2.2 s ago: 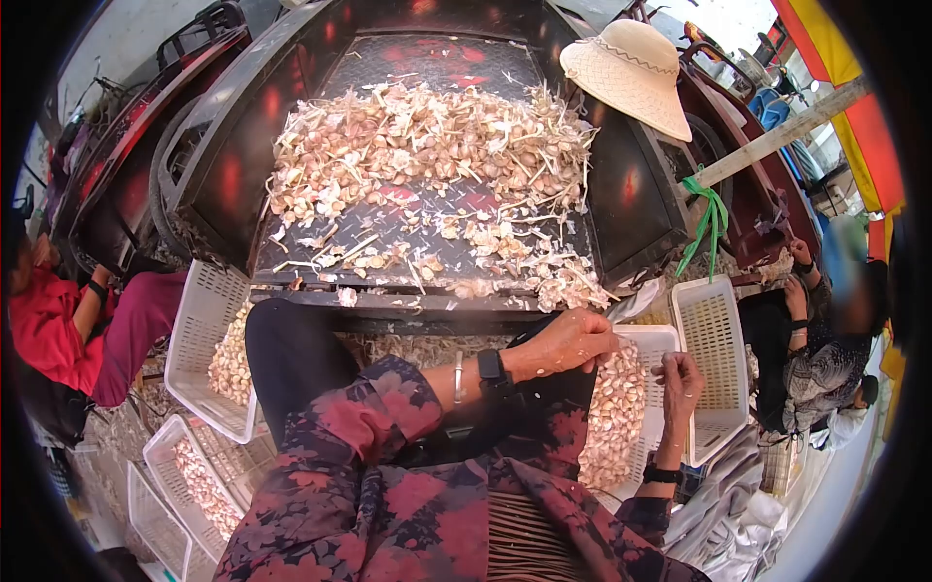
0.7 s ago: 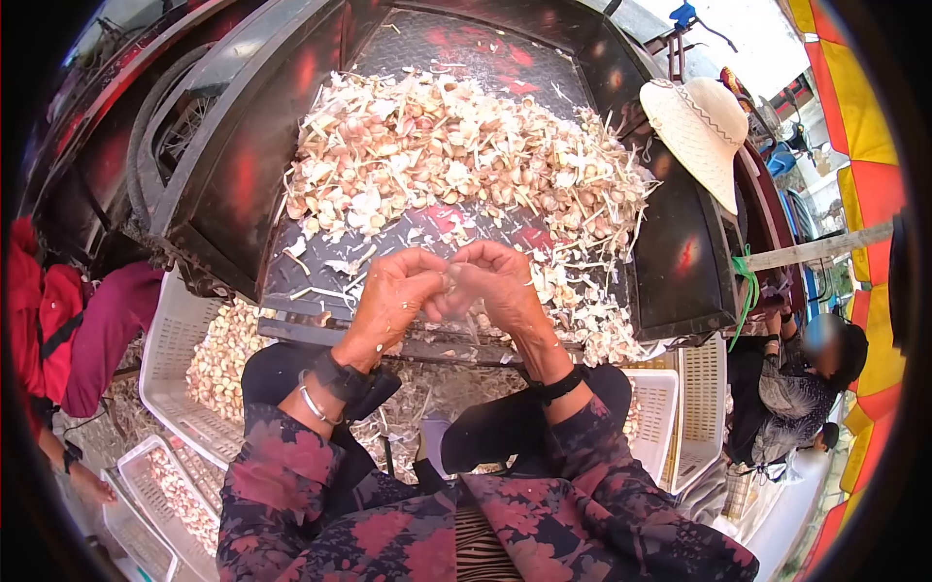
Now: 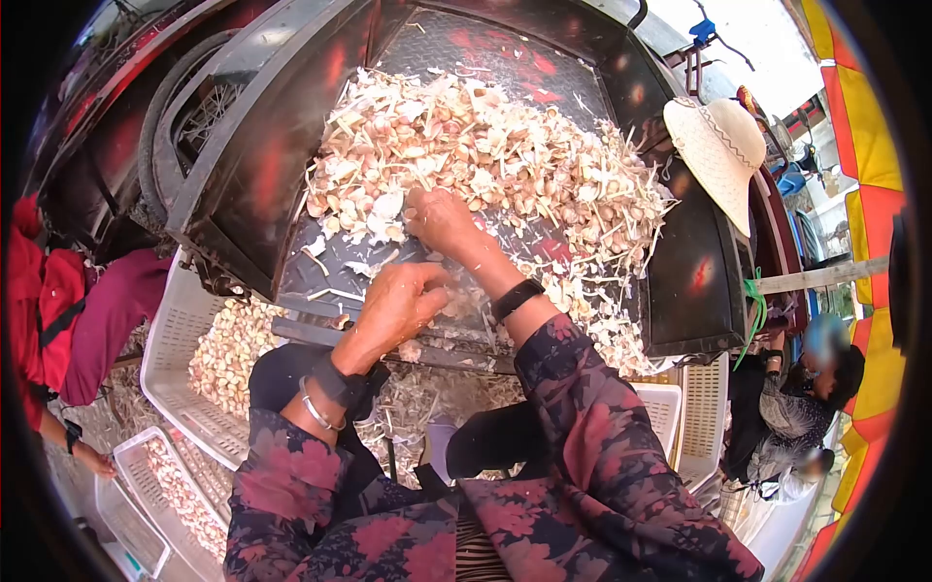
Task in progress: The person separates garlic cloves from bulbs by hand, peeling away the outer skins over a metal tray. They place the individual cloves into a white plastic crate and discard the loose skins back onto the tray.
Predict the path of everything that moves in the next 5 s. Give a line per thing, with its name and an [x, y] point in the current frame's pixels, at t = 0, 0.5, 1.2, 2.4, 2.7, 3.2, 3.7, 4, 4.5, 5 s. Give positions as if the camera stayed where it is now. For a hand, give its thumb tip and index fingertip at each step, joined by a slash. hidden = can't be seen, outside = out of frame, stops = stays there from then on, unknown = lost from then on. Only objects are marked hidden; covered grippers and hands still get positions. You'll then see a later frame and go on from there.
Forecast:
garlic clove with loose skin: [411, 214] [452, 259] [451, 249] hidden hidden hidden hidden hidden hidden hidden
pale garlic clove: hidden hidden hidden hidden hidden [401, 201] [388, 217] [446, 236] [472, 299] hidden
white garlic clove: hidden hidden hidden hidden hidden hidden hidden [428, 219] [447, 273] hidden
left hand: [444, 291]/[443, 282] [450, 273]/[448, 251] [437, 250]/[448, 250] [443, 270]/[448, 271] [429, 283]/[436, 285] [441, 290]/[447, 286] [450, 305]/[457, 303] [399, 244]/[406, 234] [438, 266]/[442, 267] [472, 301]/[476, 295]
right hand: [413, 218]/[421, 205] [452, 246]/[456, 243] [455, 269]/[442, 253] [347, 224]/[343, 203] [368, 230]/[373, 214] [400, 204]/[401, 202] [383, 211]/[376, 206] [443, 216]/[421, 195] [462, 275]/[446, 252] [656, 444]/[654, 430]

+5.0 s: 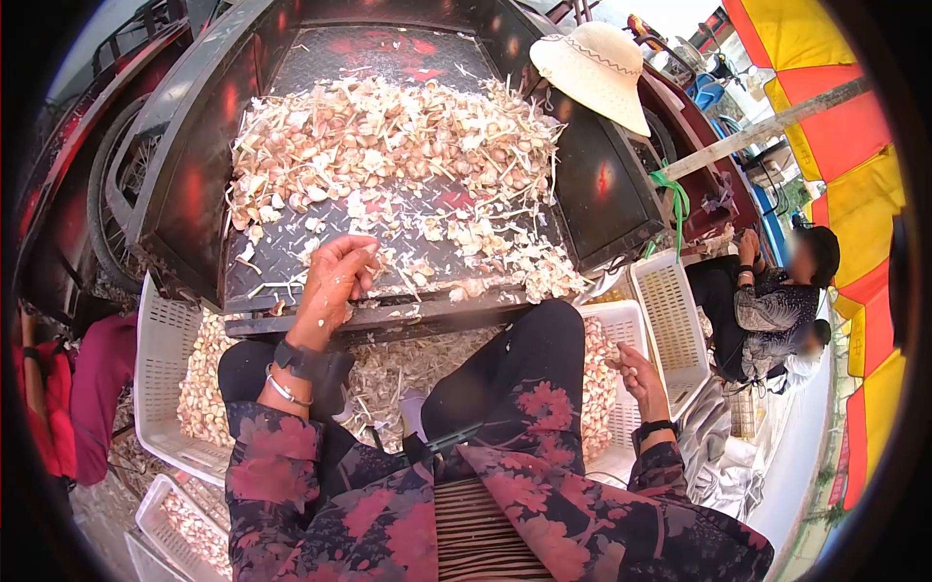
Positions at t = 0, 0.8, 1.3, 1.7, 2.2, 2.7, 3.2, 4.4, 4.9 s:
cream garlic clove: hidden hidden [313, 205] [322, 227] [366, 225] [517, 255] hidden hidden hidden
pinkish garlic clove: hidden hidden hidden hidden hidden hidden [336, 228] [349, 212] [357, 221]
left hand: [370, 249]/[375, 245] [390, 256]/[396, 256] [330, 235]/[338, 231] [326, 229]/[323, 214] [343, 226]/[344, 223] [267, 234]/[267, 213] [314, 231]/[326, 211] [346, 218]/[348, 205] [351, 232]/[354, 227]
right hand: [622, 354]/[617, 343] [326, 193]/[317, 183] [313, 206]/[317, 197] [333, 235]/[327, 218] [371, 218]/[365, 221] [528, 245]/[517, 242] [618, 343]/[620, 334] [357, 202]/[343, 191] [356, 222]/[351, 218]

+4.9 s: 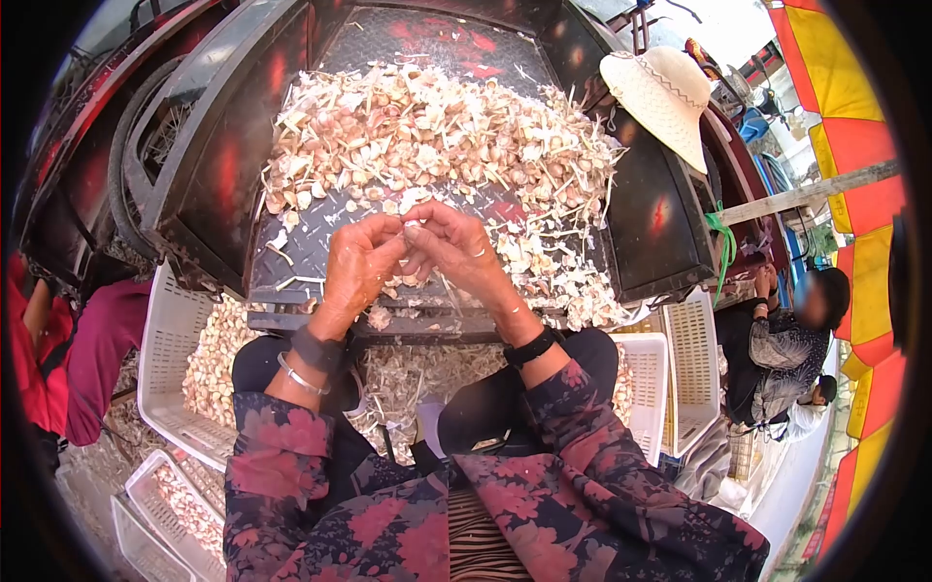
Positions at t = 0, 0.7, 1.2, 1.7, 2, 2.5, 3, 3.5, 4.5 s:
pinkish garlic clove: [412, 228] [456, 227] hidden hidden hidden hidden hidden hidden hidden
left hand: [403, 239]/[406, 233] [363, 223]/[372, 217] [372, 230]/[378, 221] [374, 232]/[378, 225] [353, 226]/[358, 219] [318, 203]/[287, 169] [390, 215]/[371, 169] [350, 185]/[348, 174] [323, 186]/[344, 193]
right hand: [412, 230]/[406, 224] [472, 210]/[445, 209] [576, 572]/[565, 561] outside outside [644, 353]/[642, 353] [550, 257]/[543, 249] [439, 187]/[439, 182] [441, 227]/[437, 219]

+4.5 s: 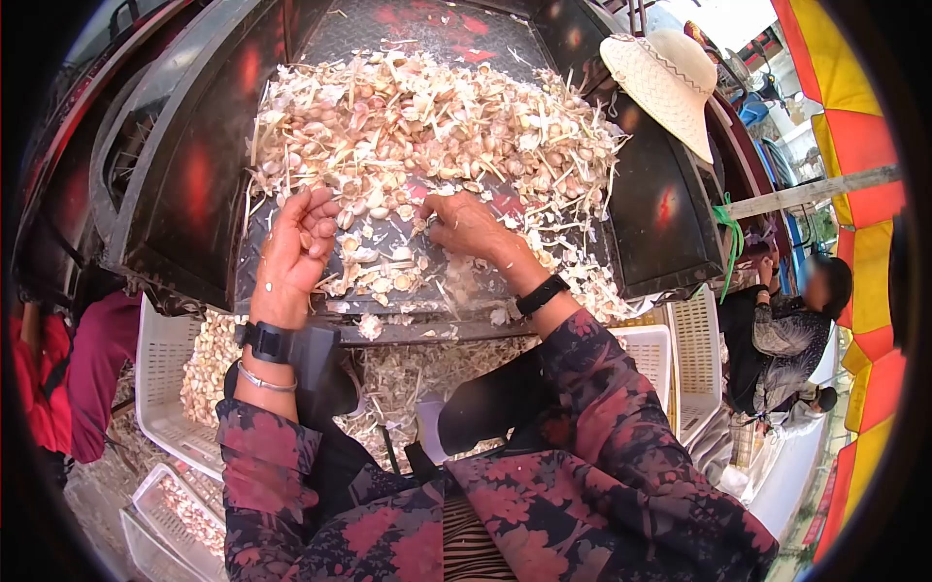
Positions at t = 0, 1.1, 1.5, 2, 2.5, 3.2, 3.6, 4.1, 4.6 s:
garlic piece with dry stem: hidden [399, 229] [423, 242] [424, 298] hidden hidden hidden hidden hidden
white-skinned garlic piece: hidden hidden hidden hidden hidden [398, 226] [396, 240] [414, 245] [453, 287]
left hand: [303, 190]/[326, 195] [393, 227]/[400, 219] [417, 250]/[422, 248] [434, 263]/[453, 285] [434, 281]/[442, 294] [387, 231]/[395, 215] [390, 236]/[397, 233] [420, 258]/[418, 231] [455, 305]/[441, 259]
right hand: [433, 226]/[428, 218] [414, 207]/[406, 204] [436, 230]/[437, 229] [449, 209]/[445, 203] [354, 224]/[352, 218] [406, 233]/[394, 215] [402, 252]/[394, 221] [437, 241]/[422, 236] [471, 291]/[450, 271]

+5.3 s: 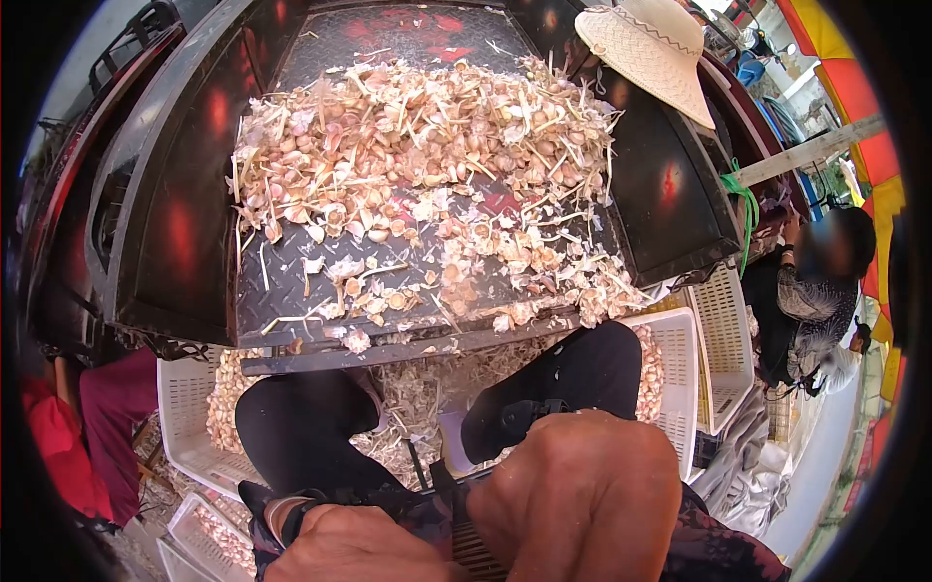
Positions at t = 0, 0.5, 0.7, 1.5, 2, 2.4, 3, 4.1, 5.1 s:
white-skinned garlic piece: [442, 409] [479, 505] [514, 383] hidden hidden hidden hidden hidden hidden
tan garlic clove: hidden hidden hidden hidden hidden [401, 231] [400, 261] hidden [311, 289]
left hand: outside [485, 510]/[481, 456] [509, 401]/[509, 361] [716, 394]/[705, 375] [478, 343]/[454, 361] [428, 323]/[421, 328] [392, 269]/[399, 257] [396, 274]/[406, 273] [304, 257]/[324, 264]
right hand: outside [510, 521]/[514, 479] [535, 430]/[538, 394] [716, 375]/[713, 363] [402, 237]/[394, 227] [402, 236]/[405, 227] [409, 251]/[403, 251] outside [352, 228]/[356, 223]

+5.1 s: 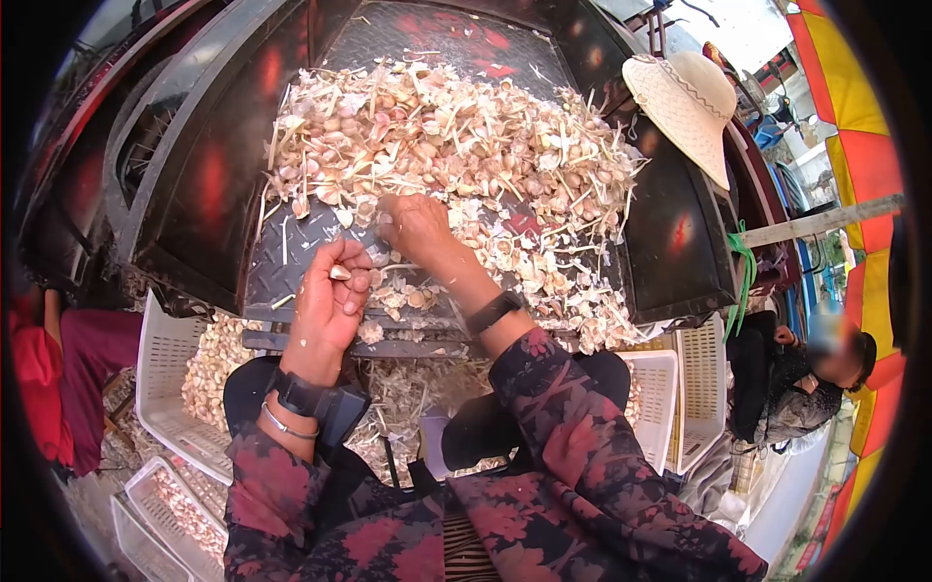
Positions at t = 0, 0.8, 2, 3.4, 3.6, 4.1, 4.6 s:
tan garlic clove: [339, 272] [325, 259] hidden [367, 261] [373, 260] hidden hidden
papery garlic clove: hidden hidden hidden [436, 214] [437, 215] [424, 260] [433, 281]
left hand: [339, 239]/[358, 250] [322, 226]/[339, 233] [435, 554]/[449, 552] [367, 241]/[374, 237] [373, 244]/[380, 229] [408, 253]/[415, 247] [420, 274]/[426, 267]
right hand: [386, 221]/[390, 216] [397, 230]/[398, 222] [600, 466]/[600, 511] [456, 230]/[451, 204] [451, 206]/[448, 192] [422, 266]/[425, 250] [444, 271]/[438, 269]

